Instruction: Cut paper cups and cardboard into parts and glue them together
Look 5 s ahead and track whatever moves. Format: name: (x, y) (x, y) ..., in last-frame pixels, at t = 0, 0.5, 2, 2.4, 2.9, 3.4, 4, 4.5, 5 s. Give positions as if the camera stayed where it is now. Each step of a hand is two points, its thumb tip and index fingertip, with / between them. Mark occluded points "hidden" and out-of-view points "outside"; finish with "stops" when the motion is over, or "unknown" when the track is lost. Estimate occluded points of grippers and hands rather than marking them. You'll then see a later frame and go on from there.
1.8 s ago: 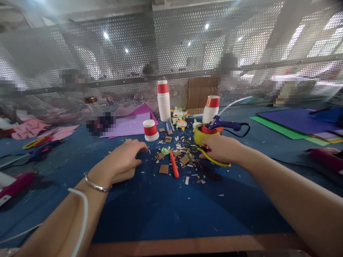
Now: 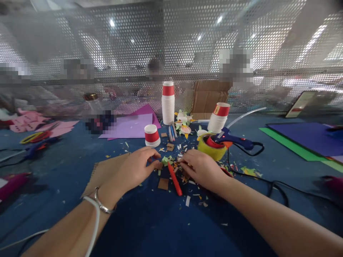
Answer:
red and white paper cup: (152, 134) (152, 134) (152, 134) (152, 134) (152, 134) (152, 134) (164, 140) (180, 147) (187, 140)
small brown cardboard square: (170, 147) (169, 149) (158, 168) (149, 172) stops
small brown cardboard square: (188, 175) (188, 175) (188, 175) (186, 172) (183, 169) (165, 182) stops
left hand: (160, 162)/(160, 160) (154, 154)/(157, 156) (156, 171)/(158, 164) (147, 169)/(152, 164) (159, 187)/(163, 175) (150, 155)/(151, 145) unknown
right hand: (182, 162)/(182, 166) (170, 146)/(173, 147) (171, 151)/(171, 150) (171, 172)/(170, 169) (183, 172)/(183, 174) (175, 164)/(176, 168) (183, 162)/(185, 167) (181, 152)/(186, 137) (192, 144)/(195, 136)

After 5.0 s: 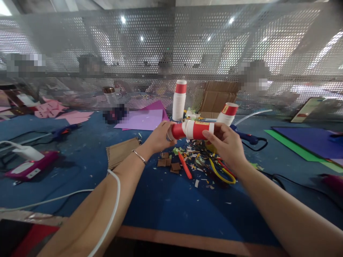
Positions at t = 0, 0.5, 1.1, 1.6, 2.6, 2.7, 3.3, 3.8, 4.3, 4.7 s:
red and white paper cup: (198, 131) (195, 134) (186, 127) (179, 133) (180, 133) (181, 135) (194, 142) (197, 142) (190, 132) (188, 129)
red and white paper cup: (177, 131) (165, 132) (172, 131) stops
red-handled scissors: hidden hidden (228, 167) (227, 165) (227, 163) (226, 160) (217, 143) (219, 135) (222, 133) (208, 134)
left hand: (176, 142)/(177, 125) (171, 140)/(159, 126) (190, 129)/(184, 125) (186, 137)/(177, 132) (187, 138)/(182, 131) (188, 141)/(180, 131) (198, 158)/(189, 133) (190, 140)/(193, 141) (184, 133)/(184, 134) (183, 133)/(181, 132)
right hand: (203, 133)/(206, 128) (200, 138)/(203, 129) (203, 144)/(204, 147) (223, 164)/(220, 167) (206, 142)/(209, 145) (209, 139)/(211, 140) (204, 135)/(211, 141) (207, 135)/(213, 139) (222, 124)/(211, 134) (210, 131)/(204, 142)

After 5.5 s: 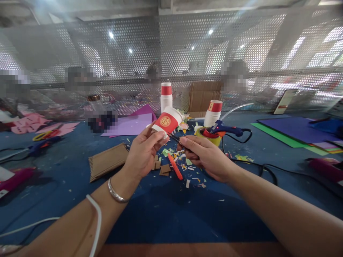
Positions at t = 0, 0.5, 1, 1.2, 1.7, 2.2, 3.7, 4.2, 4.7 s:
red and white paper cup: (167, 122) (167, 122) (169, 123) (176, 128) (175, 128) (176, 127) (179, 127) (180, 126) (180, 124)
left hand: (167, 131)/(163, 124) (166, 131)/(163, 124) (171, 136)/(166, 121) (176, 140)/(173, 126) (175, 137)/(174, 128) (176, 142)/(172, 123) (170, 131)/(174, 136) (174, 134)/(179, 126) (177, 142)/(170, 121)
right hand: (178, 137)/(180, 150) (178, 137)/(180, 150) (179, 137)/(183, 151) (178, 135)/(182, 149) (180, 134)/(180, 147) (179, 137)/(180, 151) (181, 138)/(183, 153) (182, 138)/(186, 153) (183, 138)/(187, 153)

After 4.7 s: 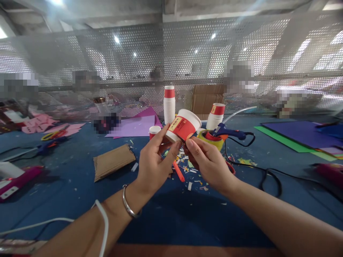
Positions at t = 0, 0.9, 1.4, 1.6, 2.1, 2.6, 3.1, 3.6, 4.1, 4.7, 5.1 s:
left hand: (181, 144)/(174, 123) (176, 135)/(172, 131) (179, 139)/(172, 132) (179, 140)/(172, 132) (181, 148)/(174, 130) (174, 136)/(169, 132) (179, 147)/(173, 132) (176, 138)/(169, 135) (181, 148)/(173, 135) (178, 140)/(171, 134) (180, 146)/(171, 134)

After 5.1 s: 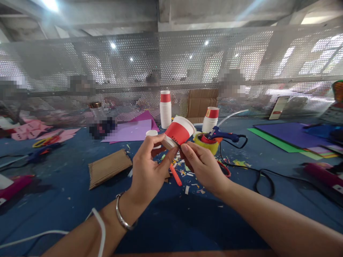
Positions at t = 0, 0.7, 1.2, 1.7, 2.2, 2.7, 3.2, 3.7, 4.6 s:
red and white paper cup: (178, 133) (175, 131) (177, 132) (178, 134) (180, 135) (178, 133) (180, 135) (179, 133) (185, 138)
right hand: (181, 145)/(185, 160) (179, 146)/(184, 161) (179, 146)/(183, 160) (179, 145)/(183, 160) (179, 145)/(184, 160) (178, 145)/(183, 161) (179, 144)/(183, 159) (179, 144)/(184, 158) (183, 137)/(184, 151)

